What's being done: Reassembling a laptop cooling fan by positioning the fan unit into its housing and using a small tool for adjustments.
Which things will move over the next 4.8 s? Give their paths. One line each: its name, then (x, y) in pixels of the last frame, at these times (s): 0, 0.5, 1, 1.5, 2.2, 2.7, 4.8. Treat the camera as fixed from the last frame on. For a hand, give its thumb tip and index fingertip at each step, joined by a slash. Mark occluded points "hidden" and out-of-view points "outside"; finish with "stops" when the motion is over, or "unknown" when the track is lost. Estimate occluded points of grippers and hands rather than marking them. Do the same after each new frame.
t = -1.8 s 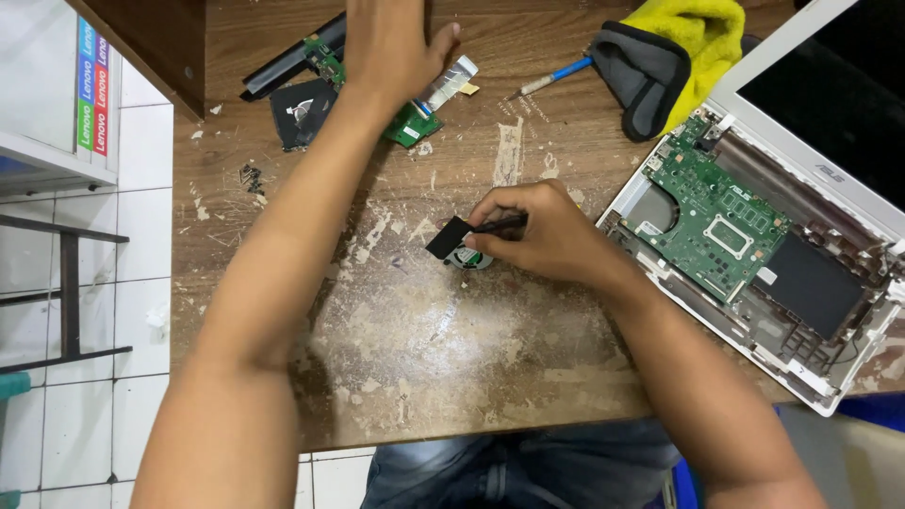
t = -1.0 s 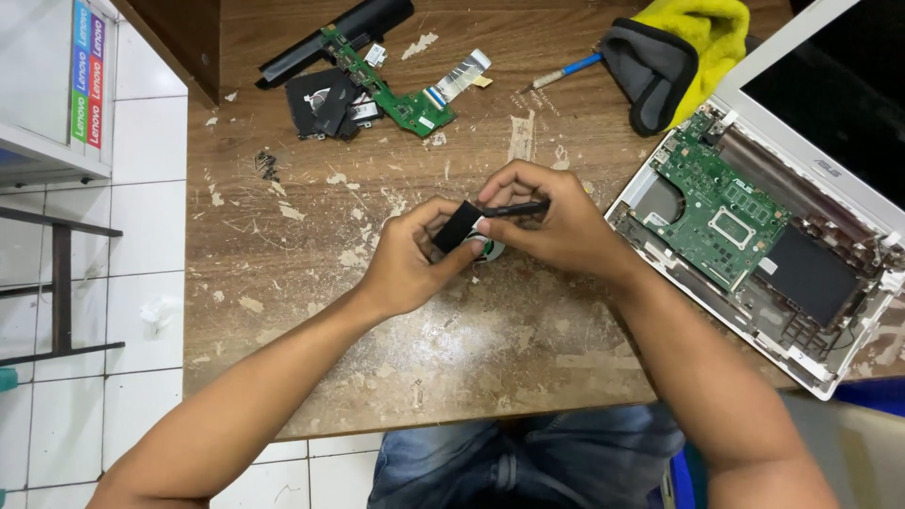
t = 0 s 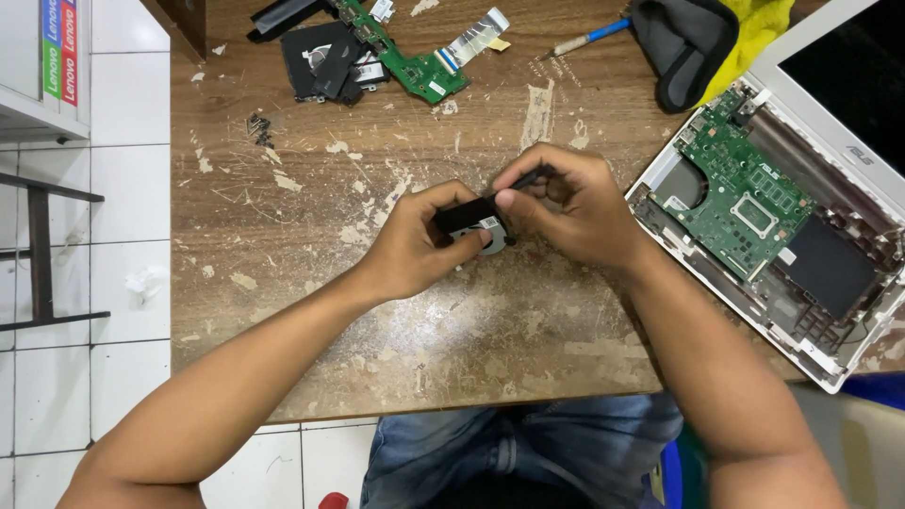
small black brush tool: (525, 181) (527, 182) (527, 180) (523, 183) (535, 192) (531, 189) (501, 179)
right hand: (502, 201)/(497, 192) (507, 194)/(498, 193) (515, 184)/(498, 186) stops

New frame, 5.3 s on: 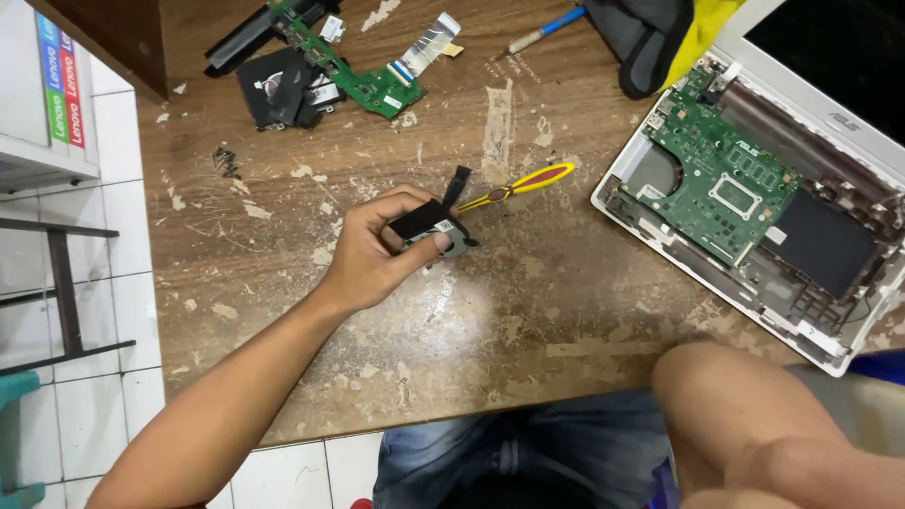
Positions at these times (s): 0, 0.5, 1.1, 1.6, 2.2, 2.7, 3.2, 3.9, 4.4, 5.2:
black and silver laptop cooling fan: (433, 229) (431, 231) (431, 227) (433, 229) (427, 227) (423, 226) (418, 227) (416, 227) (418, 220) (411, 215)
small black brush tool: (455, 188) (454, 189) (455, 186) (459, 186) (464, 187) (459, 187) (450, 186) (455, 189) (471, 167) (471, 186)
left hand: (448, 237)/(446, 227) (447, 241)/(450, 220) (446, 239)/(446, 222) (448, 242)/(445, 231) (446, 242)/(443, 228) (443, 236)/(436, 225) (438, 233)/(438, 218) (441, 238)/(433, 230) (438, 233)/(433, 224) (433, 220)/(429, 213)

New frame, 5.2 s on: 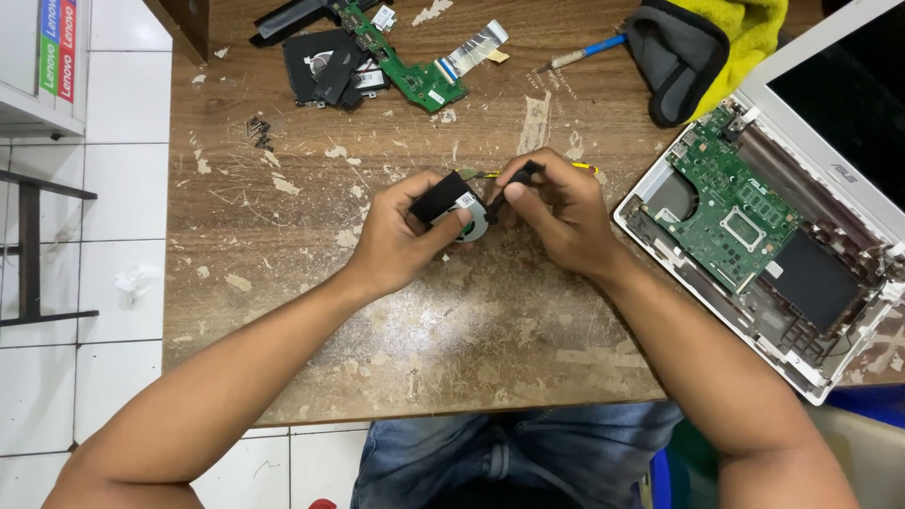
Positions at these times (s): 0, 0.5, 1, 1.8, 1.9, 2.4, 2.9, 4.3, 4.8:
left hand: (473, 214)/(468, 206) (480, 211)/(473, 205) (489, 225)/(480, 218) (485, 220)/(469, 216) (484, 222)/(468, 216) (487, 222)/(474, 222) (482, 209)/(474, 217) (468, 208)/(463, 206) (481, 220)/(473, 218)

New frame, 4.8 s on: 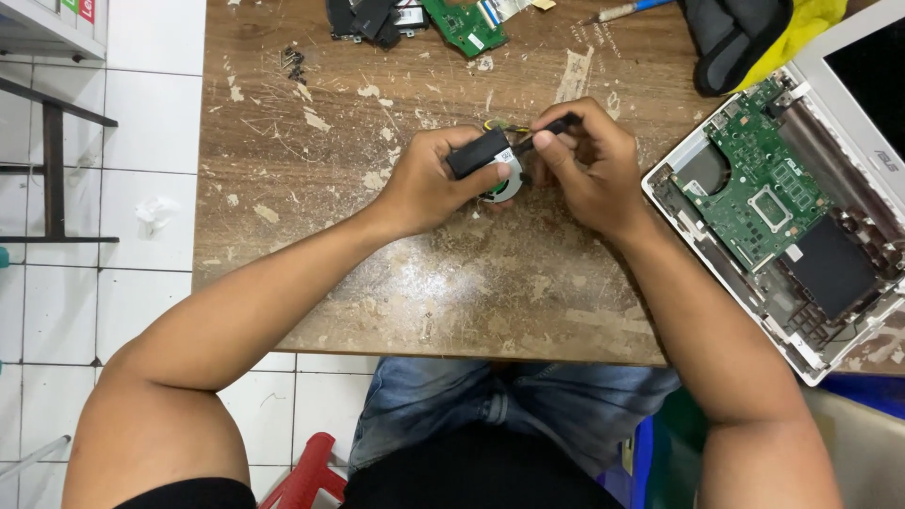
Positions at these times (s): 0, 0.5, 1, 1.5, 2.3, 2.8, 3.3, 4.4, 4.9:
black and silver laptop cooling fan: (485, 163) (491, 168) (485, 160) (487, 159) (489, 143) (490, 145) (485, 146) (476, 135) (470, 133)
small black brush tool: (544, 133) (543, 132) (544, 134) (550, 142) (551, 144) (554, 144) (548, 146) (538, 145) (532, 154)
left hand: (512, 171)/(503, 168) (512, 182)/(507, 171) (507, 171)/(504, 163) (507, 166)/(505, 162) (508, 154)/(510, 153) (507, 167)/(509, 136) (505, 171)/(504, 140) (493, 159)/(483, 112) (489, 154)/(478, 107)
right hand: (543, 136)/(537, 126) (539, 138)/(534, 127) (536, 139)/(531, 128) (540, 148)/(534, 140) (532, 140)/(533, 132) (538, 138)/(537, 132) (530, 144)/(530, 138) (525, 144)/(523, 136) (520, 152)/(518, 146)

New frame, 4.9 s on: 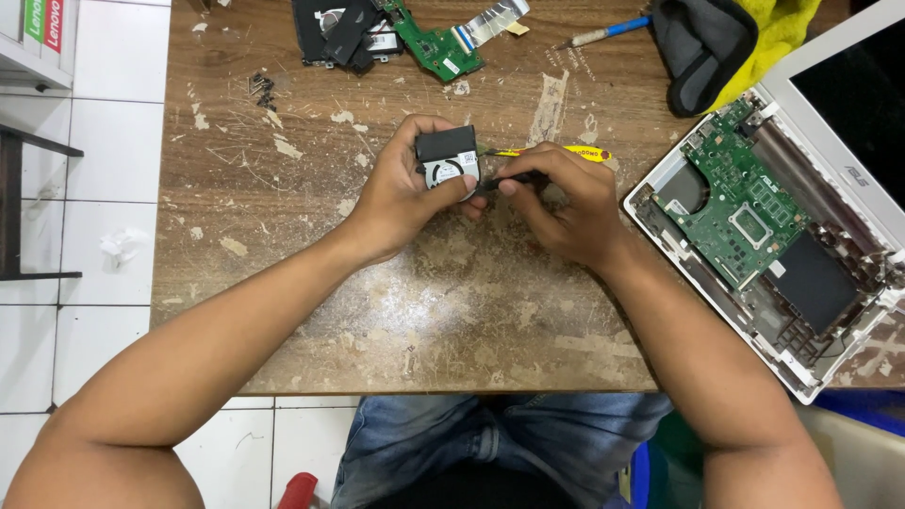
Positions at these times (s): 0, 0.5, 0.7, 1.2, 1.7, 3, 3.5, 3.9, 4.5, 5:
black and silver laptop cooling fan: (448, 158) (450, 159) (455, 164) (461, 178) (457, 176) (463, 184) (457, 169) (454, 163) (472, 198) (460, 175)
small black brush tool: (513, 180) (513, 182) (515, 180) (524, 167) (518, 177) (536, 165) (521, 187) (519, 189) (534, 165) (524, 180)
left hand: (468, 180)/(456, 133) (468, 185)/(456, 136) (475, 199)/(466, 147) (483, 214)/(478, 163) (477, 198)/(472, 159) (480, 194)/(479, 176) (471, 172)/(464, 157) (470, 163)/(460, 155) (488, 207)/(480, 191) (479, 181)/(470, 168)
right hand: (500, 177)/(499, 172) (496, 181)/(496, 174) (497, 178)/(496, 172) (511, 164)/(510, 158) (500, 177)/(503, 170) (523, 161)/(522, 154) (499, 187)/(499, 179) (501, 189)/(500, 182) (521, 162)/(521, 153) (506, 181)/(507, 171)

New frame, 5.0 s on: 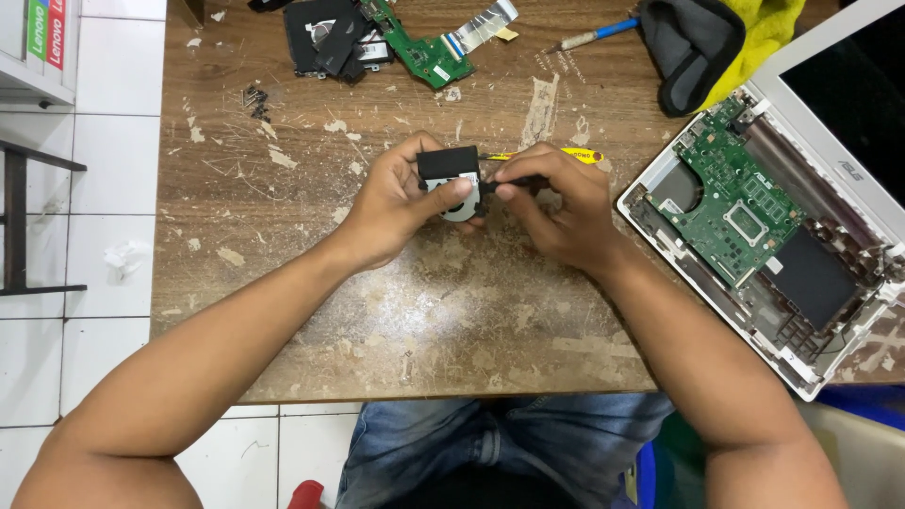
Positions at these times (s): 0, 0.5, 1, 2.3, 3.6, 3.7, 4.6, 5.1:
black and silver laptop cooling fan: (451, 181) (449, 176) (457, 191) (452, 189) (456, 192) (454, 189) (456, 189) (468, 217)
small black brush tool: (515, 184) (512, 188) (537, 159) (515, 182) (524, 166) stops
left hand: (469, 186)/(460, 174) (465, 179)/(455, 168) (476, 199)/(466, 185) (479, 197)/(459, 183) (481, 199)/(465, 190) (481, 196)/(464, 187) (476, 201)/(467, 186) (485, 230)/(482, 209)
right hand: (496, 186)/(498, 175) (492, 184)/(493, 182) (533, 158)/(531, 151) (497, 181)/(503, 173) (515, 162)/(513, 156) (510, 165)/(510, 159) (511, 173)/(511, 169) (518, 167)/(515, 163)

